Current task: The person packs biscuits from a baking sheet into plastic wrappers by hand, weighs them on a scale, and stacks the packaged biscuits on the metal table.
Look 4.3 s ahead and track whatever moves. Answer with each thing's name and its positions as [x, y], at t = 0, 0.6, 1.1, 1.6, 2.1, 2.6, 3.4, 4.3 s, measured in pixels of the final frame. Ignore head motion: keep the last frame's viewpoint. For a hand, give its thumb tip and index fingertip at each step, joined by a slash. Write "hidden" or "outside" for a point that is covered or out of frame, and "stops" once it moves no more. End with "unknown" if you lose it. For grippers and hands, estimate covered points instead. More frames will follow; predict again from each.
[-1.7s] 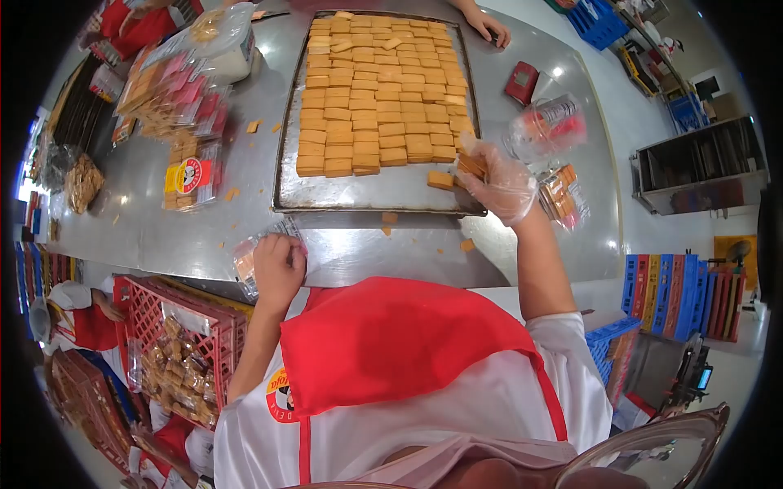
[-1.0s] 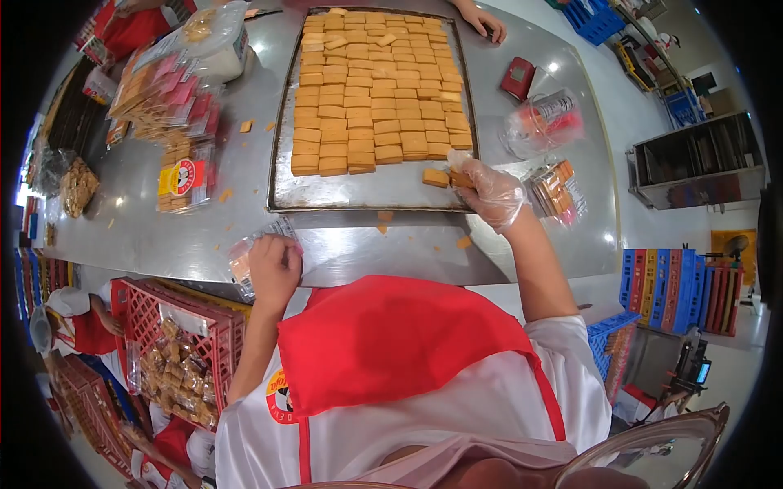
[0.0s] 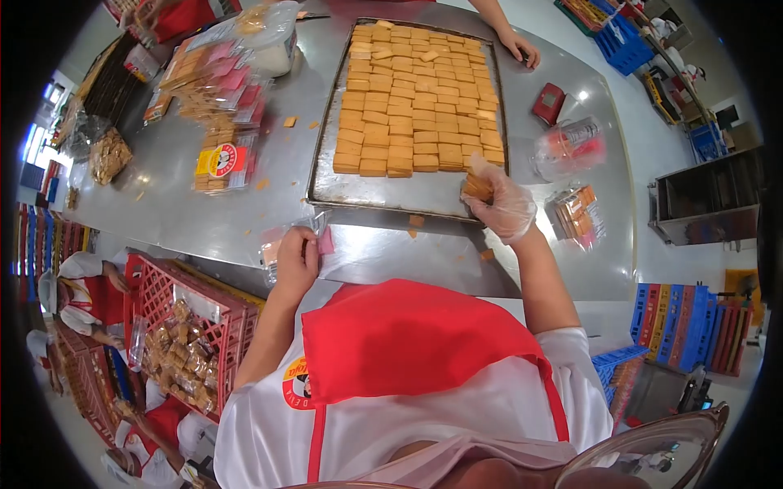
clear labeled plastic biscuit wrapper: [294, 247] [350, 256] [343, 257] [347, 265] [354, 246] [335, 200] [329, 176] [392, 244]
stack of golden biscuits: [477, 187] [359, 243] [351, 247] [343, 233] [333, 217] [322, 198] [298, 167] [359, 253]
left hand: [314, 241]/[312, 240] [337, 241]/[337, 242] [342, 223]/[339, 228] [345, 228]/[346, 234] [368, 271]/[364, 253] [260, 222]/[305, 181] [342, 208]/[363, 171] [364, 266]/[364, 245]
right hand: [471, 197]/[478, 170] [364, 257]/[345, 239] [359, 272]/[340, 259] [348, 288]/[338, 280] [348, 280]/[324, 264] [341, 238]/[316, 195] [327, 214]/[306, 149] [384, 278]/[369, 255]

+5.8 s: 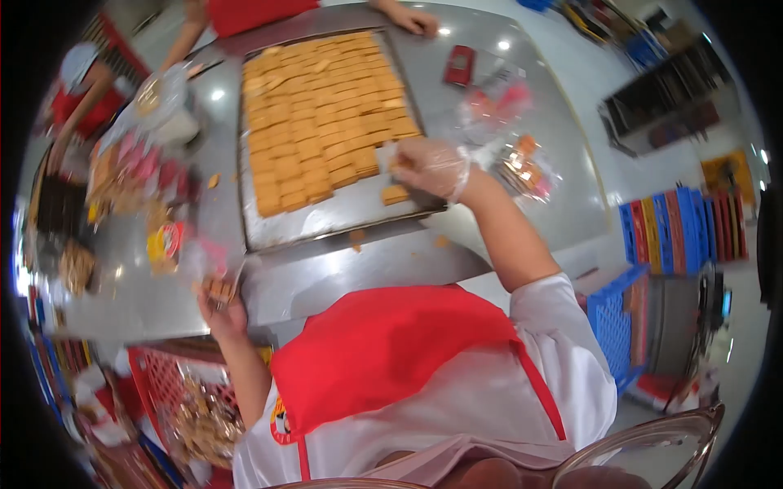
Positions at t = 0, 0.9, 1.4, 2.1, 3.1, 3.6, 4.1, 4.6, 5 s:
clear labeled plastic biscuit wrapper: [214, 271] hidden hidden hidden [212, 254] [259, 259] [288, 252] [283, 268] [321, 275]
stack of golden biscuits: [219, 290] hidden hidden hidden [220, 282] [230, 283] [262, 276] hidden hidden
stack of golden biscuits: hidden hidden hidden hidden [386, 160] [362, 168] [342, 210] [339, 239] [331, 274]
right hand: [398, 175]/[404, 166] [366, 185]/[360, 175] [377, 187]/[369, 170] [370, 182]/[374, 150] [384, 171]/[392, 139] [354, 190]/[367, 142] [351, 244]/[337, 189] [353, 263]/[326, 224] [355, 285]/[319, 254]

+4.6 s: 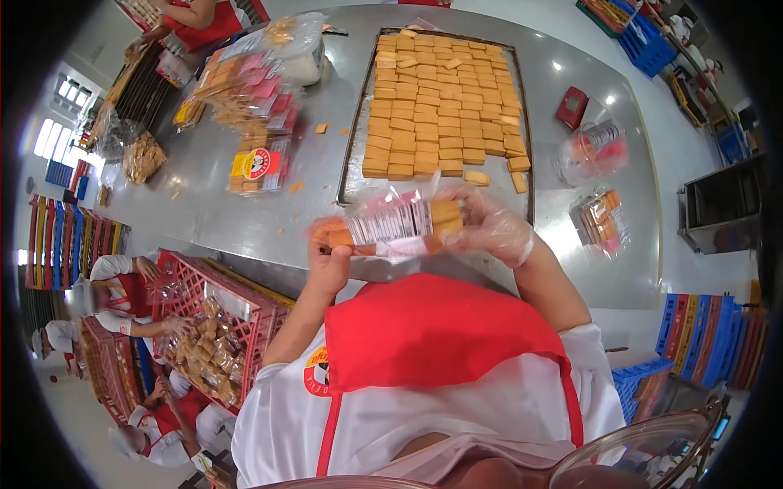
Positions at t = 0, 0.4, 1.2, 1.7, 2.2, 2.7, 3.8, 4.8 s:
clear labeled plastic biscuit wrapper: [379, 224] [410, 244] [420, 246] [425, 243] [409, 247] [277, 226] [280, 222] [353, 202]
stack of golden biscuits: [443, 216] [422, 245] [423, 247] [395, 223] [375, 229] hidden hidden hidden
left hand: [343, 252]/[347, 225] [379, 250]/[381, 228] [408, 261]/[408, 235] [407, 243]/[410, 218] [396, 252]/[375, 197] [264, 226]/[277, 201] [263, 228]/[275, 200] [342, 223]/[302, 178]
right hand: [449, 241]/[435, 200] [440, 263]/[419, 223] [439, 239]/[430, 233] [431, 276]/[413, 242] [428, 264]/[405, 236] [472, 195]/[480, 190] [457, 174]/[463, 169] [444, 187]/[458, 160]

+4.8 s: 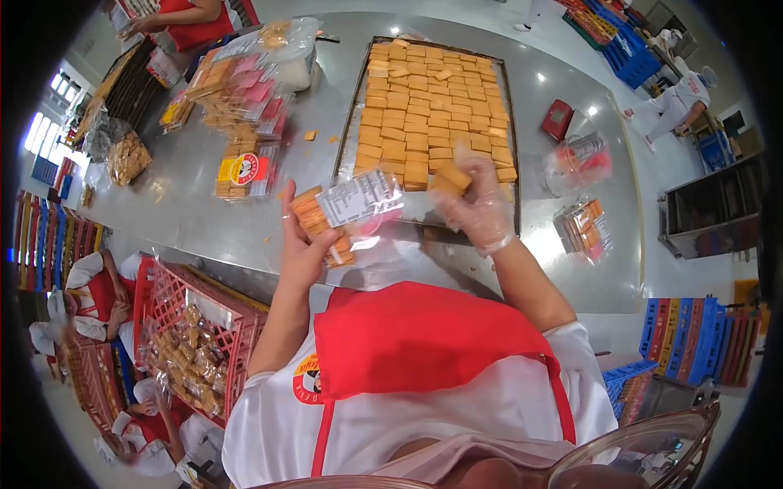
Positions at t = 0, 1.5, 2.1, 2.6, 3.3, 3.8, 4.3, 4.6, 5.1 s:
clear labeled plastic biscuit wrapper: [346, 210] [373, 209] [302, 209] [277, 217] [277, 217] [277, 219] [316, 190] [346, 194] [349, 191]
stack of golden biscuits: [450, 182] [361, 196] hidden hidden hidden hidden hidden hidden hidden
stack of golden biscuits: hidden hidden [414, 160] [435, 171] [447, 149] [443, 178] [426, 184] [399, 215] [403, 206]
left hand: [336, 231]/[294, 184] [327, 213]/[360, 191] [285, 224]/[294, 205] [260, 233]/[265, 213] [261, 235]/[266, 213] [261, 236]/[266, 214] [283, 216]/[297, 186] [309, 216]/[328, 182] [324, 204]/[342, 177]
right hand: [437, 197]/[451, 171] [374, 264]/[358, 225] [413, 203]/[406, 186] [438, 179]/[444, 175] [444, 158]/[452, 138] [441, 195]/[444, 165] [419, 211]/[438, 160] [401, 239]/[399, 188] [405, 229]/[409, 180]

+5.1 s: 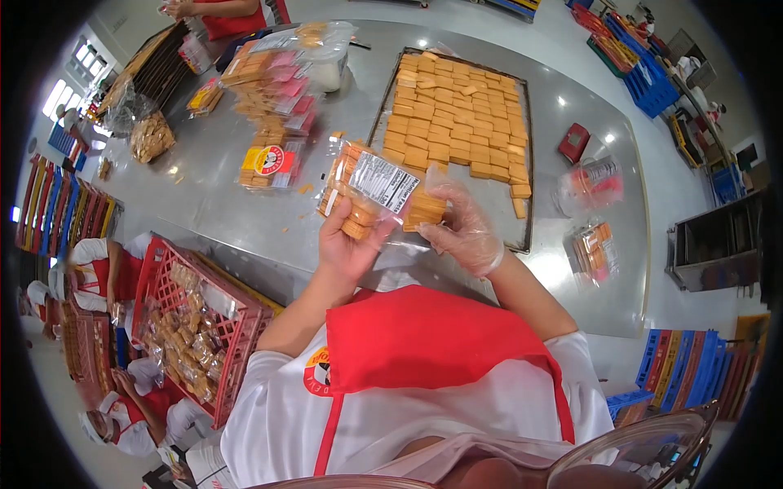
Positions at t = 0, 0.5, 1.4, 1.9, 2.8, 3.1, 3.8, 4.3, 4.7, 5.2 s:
clear labeled plastic biscuit wrapper: [373, 189] [372, 194] [390, 193] [390, 198] [401, 223] [405, 234] [386, 210] [386, 217] [405, 244] [403, 241]
stack of golden biscuits: [425, 208] [424, 219] [406, 201] [392, 198] hidden hidden hidden hidden hidden hidden
left hand: [348, 199]/[367, 176] [341, 208]/[355, 180] [370, 215]/[389, 186] [378, 221]/[395, 196] [388, 230]/[385, 199] [350, 219]/[392, 211] [357, 216]/[384, 214] [380, 248]/[380, 225] [376, 257]/[358, 201] [388, 243]/[368, 209]
right hand: [423, 231]/[432, 184] [425, 245]/[425, 196] [436, 205]/[441, 176] [406, 220]/[411, 169] [441, 199]/[424, 190] [442, 215]/[433, 205] [427, 273]/[428, 262] [436, 244]/[434, 237] [448, 224]/[447, 222] [437, 234]/[427, 214]

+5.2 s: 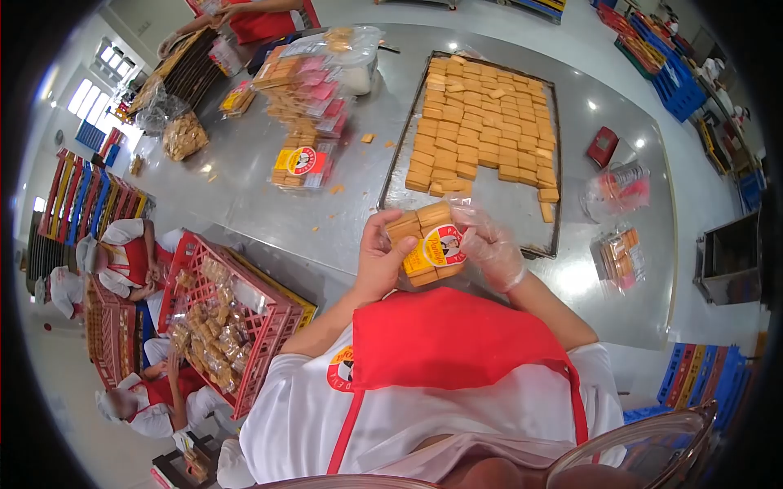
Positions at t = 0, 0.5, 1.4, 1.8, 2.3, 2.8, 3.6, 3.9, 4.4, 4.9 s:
clear labeled plastic biscuit wrapper: [431, 242] [425, 231] [644, 160] [661, 182] [628, 163] [628, 163] [628, 163] [660, 175] [465, 259] [438, 272]
left hand: [415, 242]/[396, 209] [386, 227]/[403, 207] [346, 214]/[333, 188] [322, 217]/[317, 205] [324, 219]/[323, 211] [327, 219]/[329, 212] [330, 217]/[330, 213] [325, 220]/[326, 214] [432, 267]/[434, 237] [411, 273]/[419, 254]
right hand: [462, 235]/[453, 215] [468, 253]/[468, 237] [675, 202]/[658, 196] [678, 176]/[671, 178] [669, 216]/[656, 220] [669, 228]/[657, 227] [642, 181]/[638, 194] [666, 158]/[671, 163] [503, 246]/[490, 233] [470, 185]/[474, 171]

